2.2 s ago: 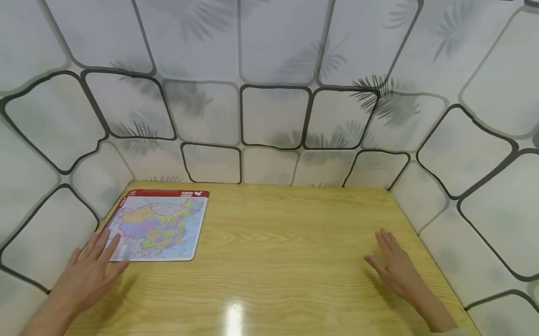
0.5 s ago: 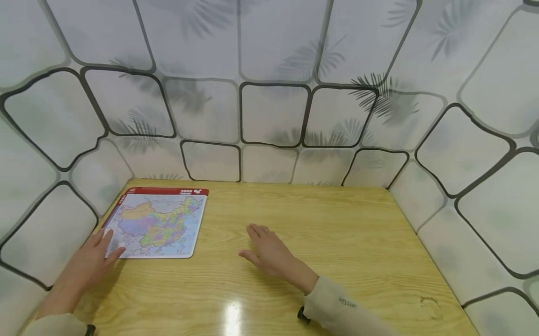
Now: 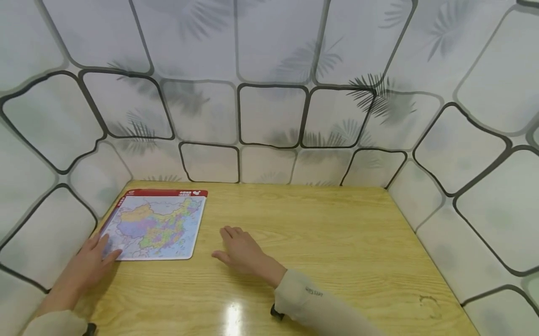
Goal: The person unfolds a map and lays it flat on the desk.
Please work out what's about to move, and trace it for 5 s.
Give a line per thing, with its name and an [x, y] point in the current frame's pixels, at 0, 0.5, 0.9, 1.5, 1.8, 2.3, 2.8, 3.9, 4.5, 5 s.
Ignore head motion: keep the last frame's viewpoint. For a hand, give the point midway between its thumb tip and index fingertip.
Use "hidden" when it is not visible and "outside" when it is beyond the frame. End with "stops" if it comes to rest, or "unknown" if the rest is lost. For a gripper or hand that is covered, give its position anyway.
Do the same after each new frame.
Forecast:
folding map with red border: [155, 223] [155, 223] [154, 224] [157, 226] [161, 227] [174, 230] [191, 231] [223, 228] [240, 228] [256, 227]
left hand: [113, 240] [114, 244] [114, 247] [121, 252] [127, 253] [140, 255] [159, 256] [190, 253] [207, 252] [224, 250]
right hand: [217, 240] [194, 248] [185, 253] [192, 254] [197, 256] [211, 259] [229, 261] [259, 260] [275, 257] [292, 255]

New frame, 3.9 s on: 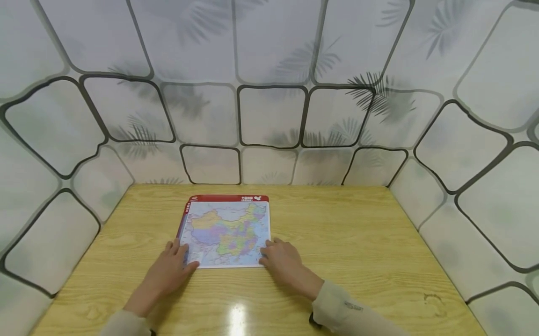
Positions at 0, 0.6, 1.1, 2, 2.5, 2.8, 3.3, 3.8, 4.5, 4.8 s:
folding map with red border: [225, 230] [241, 229] [258, 228] [274, 228] [274, 227] [274, 227] [274, 229] [275, 235] [276, 248] [276, 252]
left hand: [193, 254] [209, 254] [226, 251] [242, 251] [239, 246] [239, 246] [238, 248] [238, 256] [238, 271] [238, 276]
right hand: [261, 261] [277, 257] [294, 255] [312, 251] [314, 243] [315, 244] [315, 247] [317, 255] [320, 269] [321, 274]

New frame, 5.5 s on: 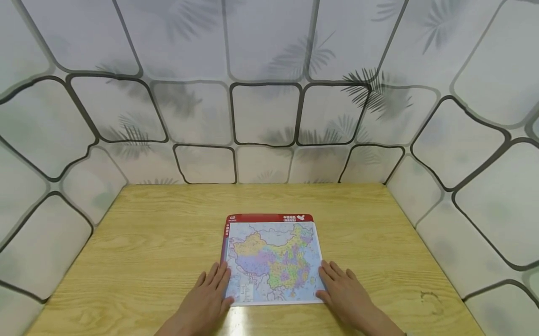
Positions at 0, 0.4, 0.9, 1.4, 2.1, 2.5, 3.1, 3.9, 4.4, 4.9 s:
right hand: [317, 281] [318, 277] [319, 265] [317, 258] [312, 273] unknown

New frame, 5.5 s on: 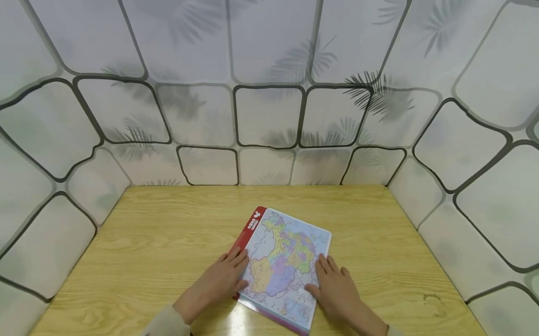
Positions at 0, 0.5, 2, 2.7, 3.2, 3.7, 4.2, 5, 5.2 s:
left hand: [248, 270] [249, 274] [252, 280] [252, 280] [247, 275] [235, 277] stops
right hand: [310, 272] [311, 264] [309, 248] unknown

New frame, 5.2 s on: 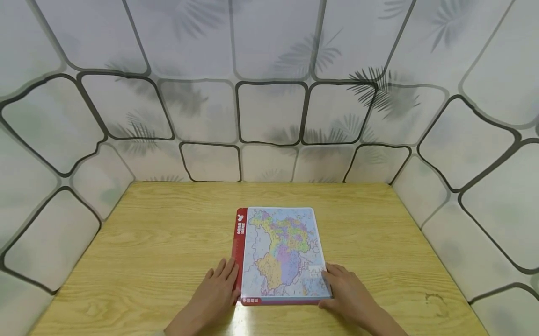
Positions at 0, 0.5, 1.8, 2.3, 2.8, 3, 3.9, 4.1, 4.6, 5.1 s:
folding map with red border: [280, 255] [280, 254] [281, 251] [281, 249] [280, 245] [281, 245] [282, 241] stops
left hand: [239, 276] [239, 276] [239, 277] [234, 277] [227, 278] [224, 277] [207, 274] [201, 274] [191, 275] [178, 275]
right hand: [318, 289] [322, 278] [324, 274] [329, 272] [332, 266] [335, 266] [349, 265] [352, 265] [361, 264] [368, 263]

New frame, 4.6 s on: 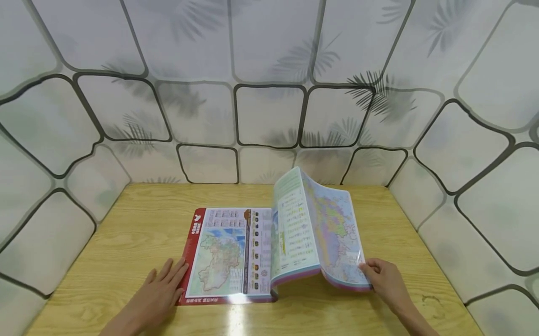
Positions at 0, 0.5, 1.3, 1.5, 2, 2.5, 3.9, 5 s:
folding map with red border: [280, 240] [279, 240] [276, 240] [274, 241] [271, 243] [268, 246] [262, 250] [261, 251]
left hand: [188, 278] [175, 278] [161, 275] [158, 275] [152, 274] [146, 273] [136, 274] [136, 274]
right hand: [359, 266] [366, 265] [376, 265] [376, 265] [378, 267] [380, 266] [384, 266] [384, 270]

